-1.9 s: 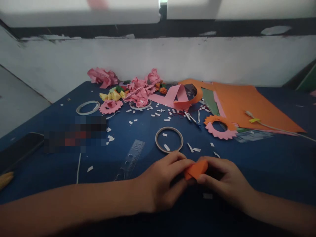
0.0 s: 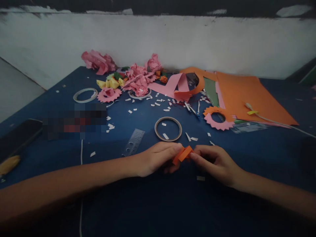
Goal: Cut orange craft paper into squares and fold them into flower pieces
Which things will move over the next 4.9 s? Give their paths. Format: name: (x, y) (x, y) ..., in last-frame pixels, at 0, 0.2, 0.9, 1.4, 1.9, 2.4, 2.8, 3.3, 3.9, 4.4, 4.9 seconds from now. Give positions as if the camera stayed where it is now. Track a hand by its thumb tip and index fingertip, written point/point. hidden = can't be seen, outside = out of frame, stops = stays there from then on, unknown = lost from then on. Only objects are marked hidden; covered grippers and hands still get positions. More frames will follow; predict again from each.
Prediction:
small folded orange paper piece: (183, 155) (186, 152) (180, 160) (180, 160) (180, 160) (180, 160) (180, 160) (180, 160) (179, 160) (187, 148) (185, 150)
left hand: (186, 148)/(185, 164) (186, 153)/(184, 165) (39, 115)/(52, 110) (42, 129)/(54, 123) (49, 127)/(66, 123) (55, 127)/(71, 120) (55, 128)/(71, 121) (38, 130)/(53, 125) (60, 130)/(75, 121) (185, 139)/(183, 156) (186, 142)/(184, 156)
right hand: (190, 155)/(198, 167) (190, 156)/(196, 168) (187, 160)/(192, 172) (187, 160)/(189, 172) (187, 162)/(189, 173) (186, 160)/(189, 171) (187, 162)/(193, 173) (186, 159)/(193, 173) (185, 162)/(194, 175) (190, 147)/(187, 161) (190, 154)/(183, 146)

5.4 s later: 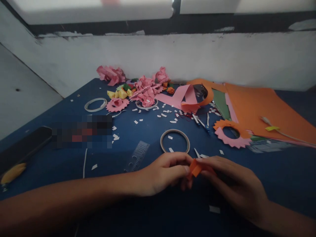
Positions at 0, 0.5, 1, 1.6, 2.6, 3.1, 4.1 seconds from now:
small folded orange paper piece: (197, 169) (200, 176) (200, 174) (196, 170) (199, 164) (195, 163) (199, 176)
left hand: (195, 170)/(198, 176) (196, 168)/(196, 182) (198, 171)/(196, 186) (196, 164)/(202, 170) (195, 160)/(198, 161) (194, 160)/(198, 160) (186, 180)/(190, 184)
right hand: (203, 173)/(197, 163) (213, 180)/(204, 180) (202, 171)/(210, 184) (200, 169)/(205, 182) (197, 166)/(194, 176) (199, 164)/(197, 178) (199, 179)/(198, 185)

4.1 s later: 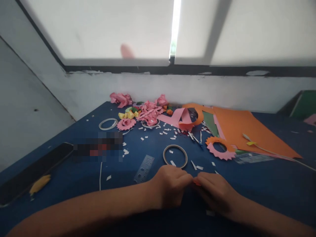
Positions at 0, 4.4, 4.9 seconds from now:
small folded orange paper piece: (197, 182) (163, 137) (163, 137)
left hand: (186, 185)/(190, 189) (161, 151)/(158, 154) unknown

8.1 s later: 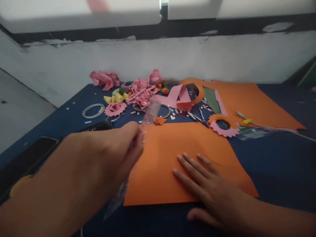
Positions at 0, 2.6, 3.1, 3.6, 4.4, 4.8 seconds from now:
orange craft paper sheet: (183, 160) hidden (187, 161) (187, 160) (193, 151) (187, 150)
clear plastic stencil ruler: (136, 155) (166, 174) (165, 175) (165, 180) (175, 152) (175, 150)
left hand: (138, 140)/(127, 149) (168, 144)/(163, 155) (168, 145)/(161, 157) (170, 148)/(165, 160) (166, 144)/(165, 147) (165, 146)/(167, 150)

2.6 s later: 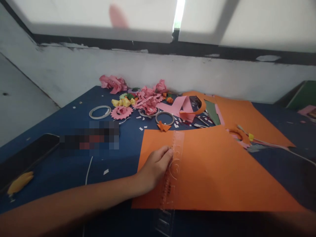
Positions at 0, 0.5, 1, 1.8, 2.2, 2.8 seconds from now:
orange craft paper sheet: hidden (192, 168) (192, 167) (197, 159) (193, 157) (193, 157)
clear plastic stencil ruler: (171, 179) (170, 180) (172, 185) (181, 158) (181, 157) (191, 196)
left hand: (175, 150)/(168, 161) (175, 151)/(167, 162) (177, 153)/(171, 166) (172, 150)/(171, 153) (171, 152)/(172, 156) (179, 160)/(171, 176)

